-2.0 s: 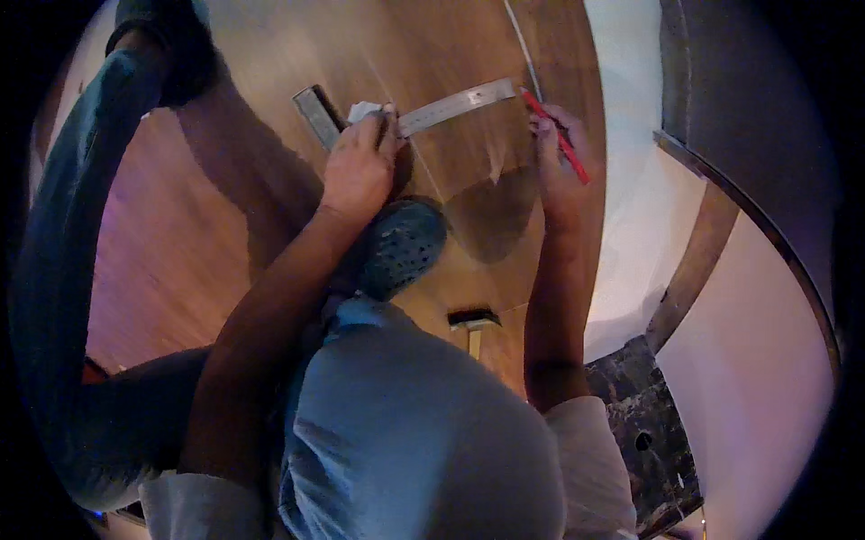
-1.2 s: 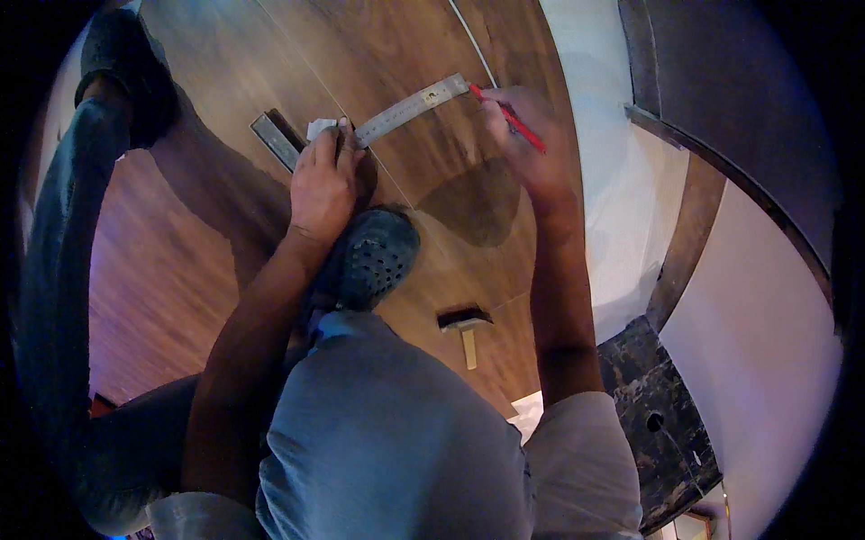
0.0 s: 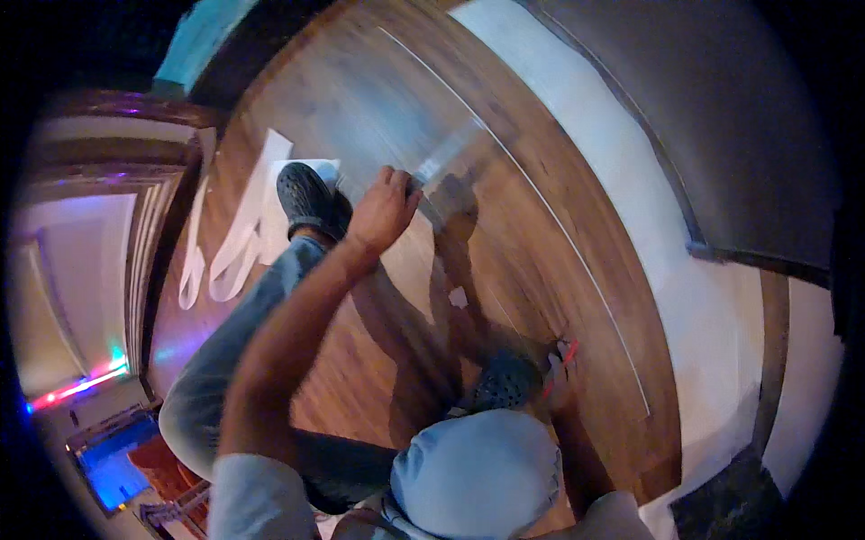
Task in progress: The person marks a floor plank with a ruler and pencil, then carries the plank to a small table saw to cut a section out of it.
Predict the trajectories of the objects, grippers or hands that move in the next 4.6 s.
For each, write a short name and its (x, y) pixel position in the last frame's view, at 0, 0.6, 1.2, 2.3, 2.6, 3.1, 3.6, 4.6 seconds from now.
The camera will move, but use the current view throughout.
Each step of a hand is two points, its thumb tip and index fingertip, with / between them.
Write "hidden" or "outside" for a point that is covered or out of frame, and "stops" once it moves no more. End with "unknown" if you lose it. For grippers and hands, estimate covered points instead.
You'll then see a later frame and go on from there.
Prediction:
metal try square ruler: (432, 165) (323, 249) (271, 234) hidden hidden hidden hidden hidden
red pencil: (564, 364) (566, 344) (394, 306) outside outside (575, 458) (513, 520) outside
left hand: (416, 192)/(404, 183) (319, 278)/(313, 270) (291, 253)/(285, 255) (409, 236)/(402, 226) (437, 241)/(433, 226) (436, 366)/(442, 347) (556, 448)/(564, 431) outside
right hand: (552, 372)/(555, 356) (553, 351)/(556, 334) (399, 327)/(387, 306) outside outside/(451, 534) (542, 462)/(555, 456) (490, 519)/(504, 517) outside

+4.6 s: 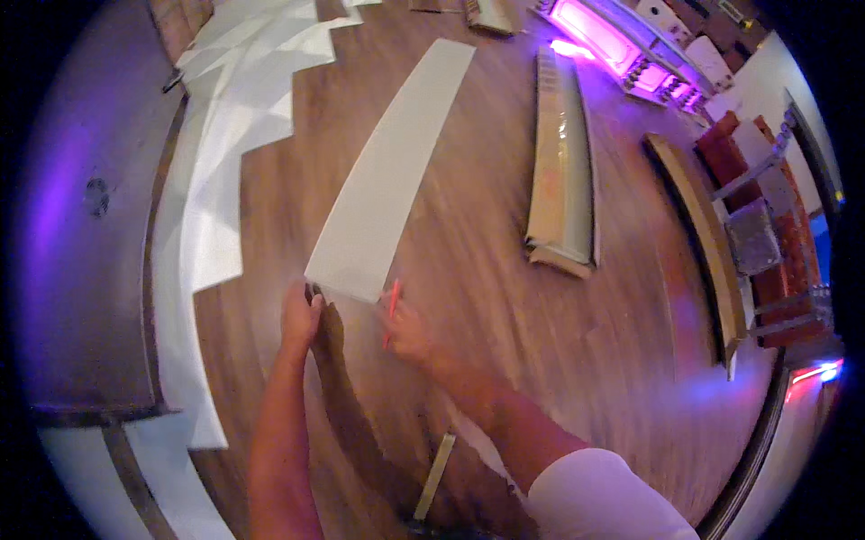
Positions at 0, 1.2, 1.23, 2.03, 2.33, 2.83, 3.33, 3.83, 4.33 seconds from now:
red pencil: (392, 310) (388, 312) (387, 312) hidden hidden outside outside (309, 514) (289, 508)
wood-grain floor plank: (395, 159) (395, 191) (397, 197) (376, 476) outside outside outside outside outside
left hand: (319, 299)/(304, 284) (326, 391)/(316, 389) (327, 411)/(318, 409) outside outside outside outside outside outside
right hand: (388, 329)/(380, 308) (386, 333)/(377, 310) (385, 333)/(376, 310) (430, 299)/(423, 287) (380, 449)/(373, 438) outside (352, 531)/(345, 524) (323, 521)/(311, 511) (298, 517)/(290, 504)

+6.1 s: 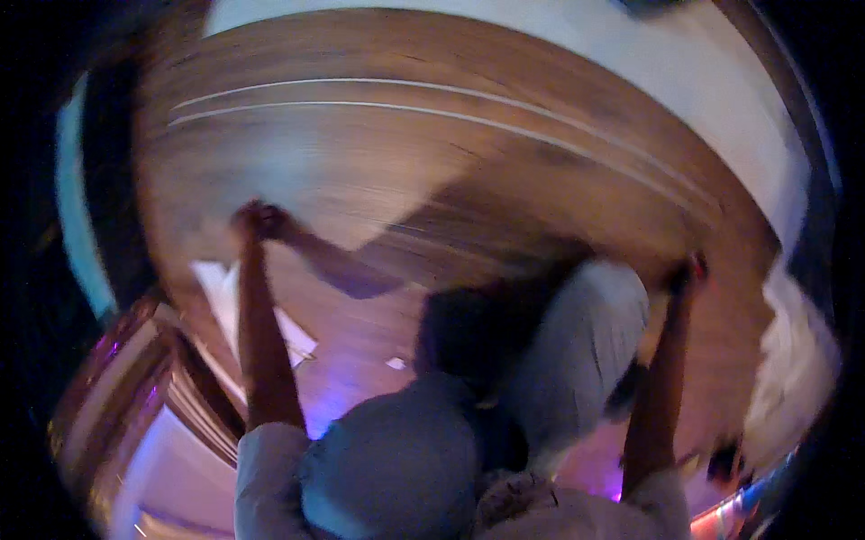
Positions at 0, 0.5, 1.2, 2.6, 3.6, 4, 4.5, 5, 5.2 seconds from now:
wood-grain floor plank: (453, 175) (408, 165) (411, 159) (460, 175) (411, 152) (418, 153) (410, 156) (445, 165) (439, 165)
left hand: (237, 226)/(230, 220) (251, 192)/(254, 200) (254, 187)/(256, 196) (237, 197)/(243, 196) (259, 176)/(265, 182) (253, 186)/(256, 194) (252, 190)/(256, 197) (250, 186)/(252, 195) (253, 120)/(236, 123)
right hand: (677, 242)/(681, 236) (694, 249)/(694, 256) (692, 256)/(695, 252) (691, 262)/(694, 260) (691, 273)/(691, 266) (695, 258)/(694, 258) stops

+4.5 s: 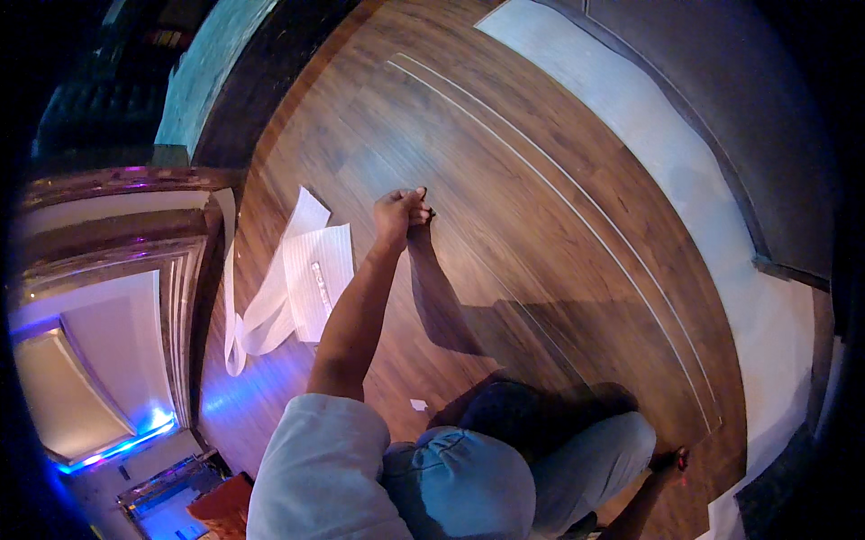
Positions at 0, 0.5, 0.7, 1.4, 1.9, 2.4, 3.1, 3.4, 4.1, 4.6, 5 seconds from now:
red pencil: (681, 464) (683, 457) (680, 469) (682, 327) (656, 279) (449, 83) (597, 205) (660, 281) outside outside outside
wood-grain floor plank: (592, 216) (592, 216) (592, 216) (592, 216) (592, 216) (592, 216) (592, 216) (592, 216) (592, 216) (592, 240) (597, 247)
wood-grain floor plank: (547, 259) (548, 276) (575, 285) (506, 291) (506, 291) (506, 291) (506, 291) (506, 291) (557, 279) (556, 330) (556, 330)
left hand: (420, 190)/(418, 198) (420, 185)/(413, 193) (478, 146)/(459, 134) (488, 135)/(469, 117) (496, 137)/(481, 121) (495, 154)/(477, 129) (496, 154)/(479, 128) (492, 142)/(482, 121) (518, 207)/(510, 195) (596, 254)/(602, 232) (610, 282)/(645, 245)
right hand: (683, 451)/(682, 452) (683, 448)/(682, 449) (681, 447)/(681, 449) (690, 324)/(682, 320) (656, 269)/(648, 274) (442, 82)/(449, 86) (592, 201)/(594, 202) (659, 282)/(661, 285) outside/(646, 532) outside outside

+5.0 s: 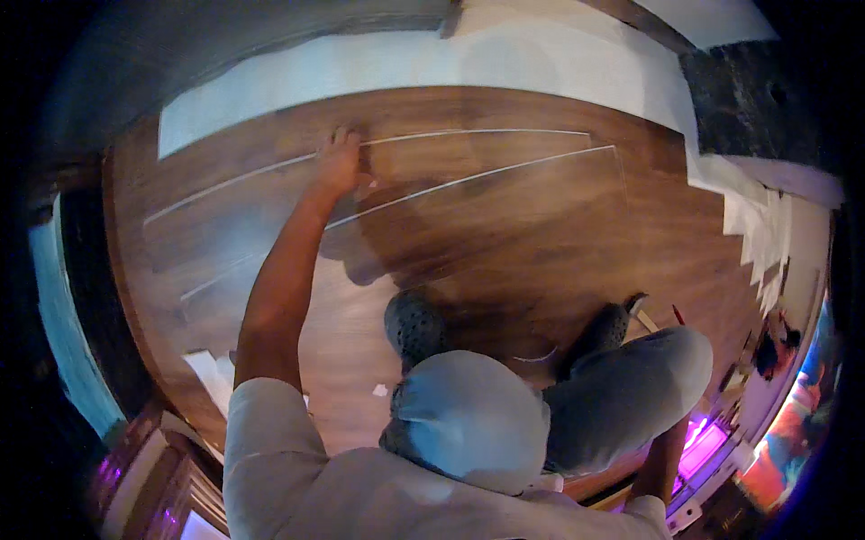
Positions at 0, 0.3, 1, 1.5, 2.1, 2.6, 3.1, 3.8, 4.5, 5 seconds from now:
red pencil: (679, 317) (668, 358) (720, 280) (712, 372) hidden hidden outside outside outside outside
wood-grain floor plank: (378, 167) (368, 172) (362, 218) (421, 190) (787, 343) (647, 502) outside outside outside outside
left hand: (371, 179)/(360, 133) (360, 179)/(352, 130) (335, 243)/(324, 237) (492, 272)/(470, 235) unknown
right hand: (702, 350)/(688, 347) (693, 374)/(679, 369) (710, 312)/(717, 286) (710, 386)/(697, 381) unknown

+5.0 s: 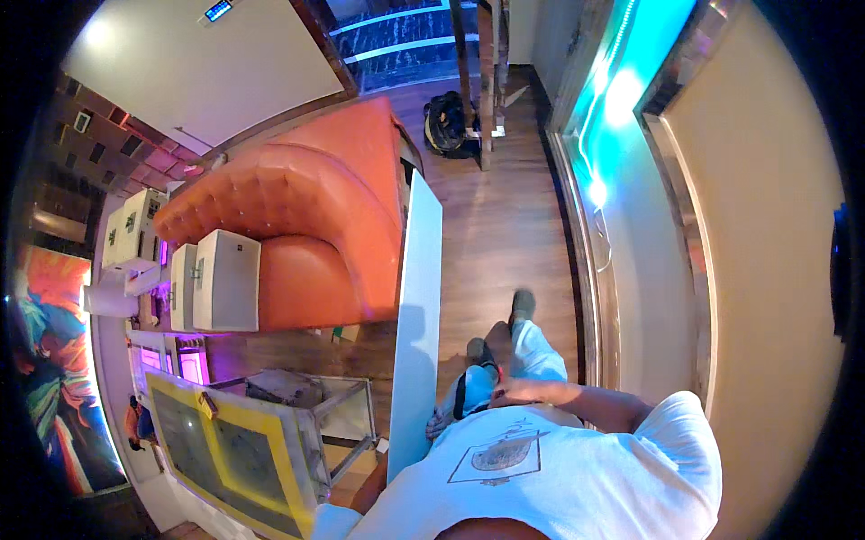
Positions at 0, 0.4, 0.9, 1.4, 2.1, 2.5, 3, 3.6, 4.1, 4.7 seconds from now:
red pencil: (500, 377) (467, 273) (464, 158) (444, 45) (441, 35) (431, 21) (394, 12) outside outside outside
wood-grain floor plank: (415, 364) (408, 271) (397, 180) (364, 157) (374, 95) (357, 81) (335, 61) (353, 16) outside outside
left hand: (415, 386)/(427, 397) (409, 307)/(423, 320) (394, 209)/(410, 219) (377, 172)/(392, 181) (386, 99)/(398, 107) (368, 77)/(378, 84) (330, 63)/(337, 69) (350, 16)/(355, 21) outside outside
right hand: (492, 407)/(495, 405) (475, 311)/(475, 309) (465, 179)/(467, 185) (443, 61)/(446, 64) (439, 45)/(440, 45) (419, 25)/(419, 33) (381, 16)/(384, 22) outside outside outside

